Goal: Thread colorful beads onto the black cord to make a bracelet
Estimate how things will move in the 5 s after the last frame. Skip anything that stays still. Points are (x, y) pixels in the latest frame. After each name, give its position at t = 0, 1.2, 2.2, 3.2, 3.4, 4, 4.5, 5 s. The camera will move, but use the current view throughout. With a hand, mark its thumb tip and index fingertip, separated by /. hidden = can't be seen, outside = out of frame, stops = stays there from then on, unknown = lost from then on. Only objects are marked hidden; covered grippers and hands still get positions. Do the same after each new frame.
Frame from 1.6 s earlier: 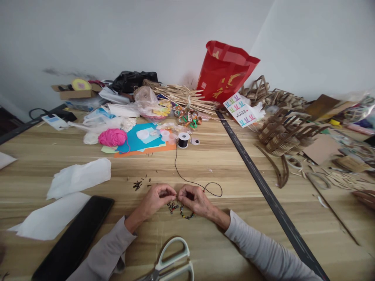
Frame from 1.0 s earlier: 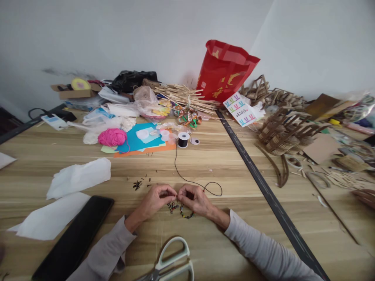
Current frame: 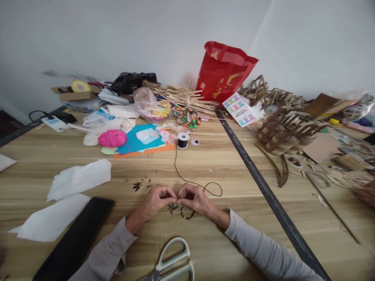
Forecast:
left hand: (177, 200)/(175, 201) (176, 197)/(175, 201) (170, 198)/(170, 202) (168, 202)/(170, 206) (168, 202)/(170, 205) (171, 200)/(172, 201) (174, 197)/(174, 196) (175, 197)/(174, 196)

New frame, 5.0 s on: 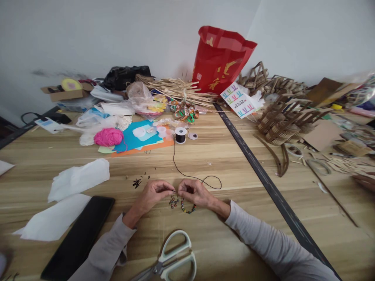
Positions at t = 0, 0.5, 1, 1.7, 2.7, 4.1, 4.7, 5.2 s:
left hand: (174, 192)/(174, 191) (174, 193)/(174, 192) (174, 193)/(174, 192) (174, 193)/(174, 192) (177, 194)/(175, 196) (177, 193)/(174, 196) (178, 199)/(186, 199) (175, 201)/(182, 202)
right hand: (177, 194)/(180, 196) (177, 194)/(180, 196) (177, 194)/(180, 196) (178, 194)/(179, 196) (176, 198)/(180, 197) (178, 198)/(180, 198) (185, 195)/(186, 195) (184, 194)/(185, 195)

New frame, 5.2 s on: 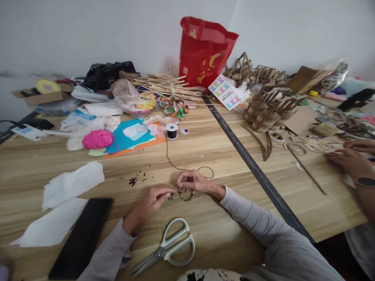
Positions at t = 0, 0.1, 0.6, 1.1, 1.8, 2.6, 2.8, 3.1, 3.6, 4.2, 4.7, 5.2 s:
black cord strung with colorful beads: (185, 200) (185, 200) (184, 197) (185, 196) (187, 196) (187, 194) (187, 189) (193, 203) (187, 210) stops
left hand: (171, 193)/(178, 194) (171, 193)/(177, 195) (175, 188)/(174, 190) (174, 184)/(170, 192) (171, 179)/(169, 187) (174, 180)/(176, 185) (174, 180)/(178, 187) (180, 187)/(182, 195) (185, 181)/(183, 188) (185, 181)/(182, 188) (184, 182)/(183, 188) (182, 182)/(180, 189)
right hand: (178, 186)/(180, 187) (178, 186)/(180, 187) (177, 184)/(178, 184) (180, 176)/(182, 181) (198, 171)/(199, 174) (200, 178)/(202, 180) (202, 178)/(203, 181) (204, 191)/(203, 195) (193, 193)/(189, 196) (188, 189)/(185, 190) stops

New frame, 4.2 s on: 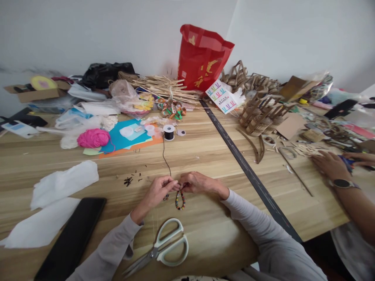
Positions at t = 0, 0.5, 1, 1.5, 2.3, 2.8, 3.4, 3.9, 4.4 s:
left hand: (180, 181)/(178, 188) (180, 182)/(179, 188) (177, 182)/(176, 189) (174, 182)/(170, 190) (169, 184)/(167, 190) (169, 184)/(167, 190) (168, 184)/(166, 190) (163, 190)/(164, 191) (162, 190)/(164, 193)
right hand: (183, 190)/(181, 191) (181, 189)/(181, 190) (183, 189)/(179, 189) (179, 186)/(177, 180) (171, 186)/(171, 187) stops

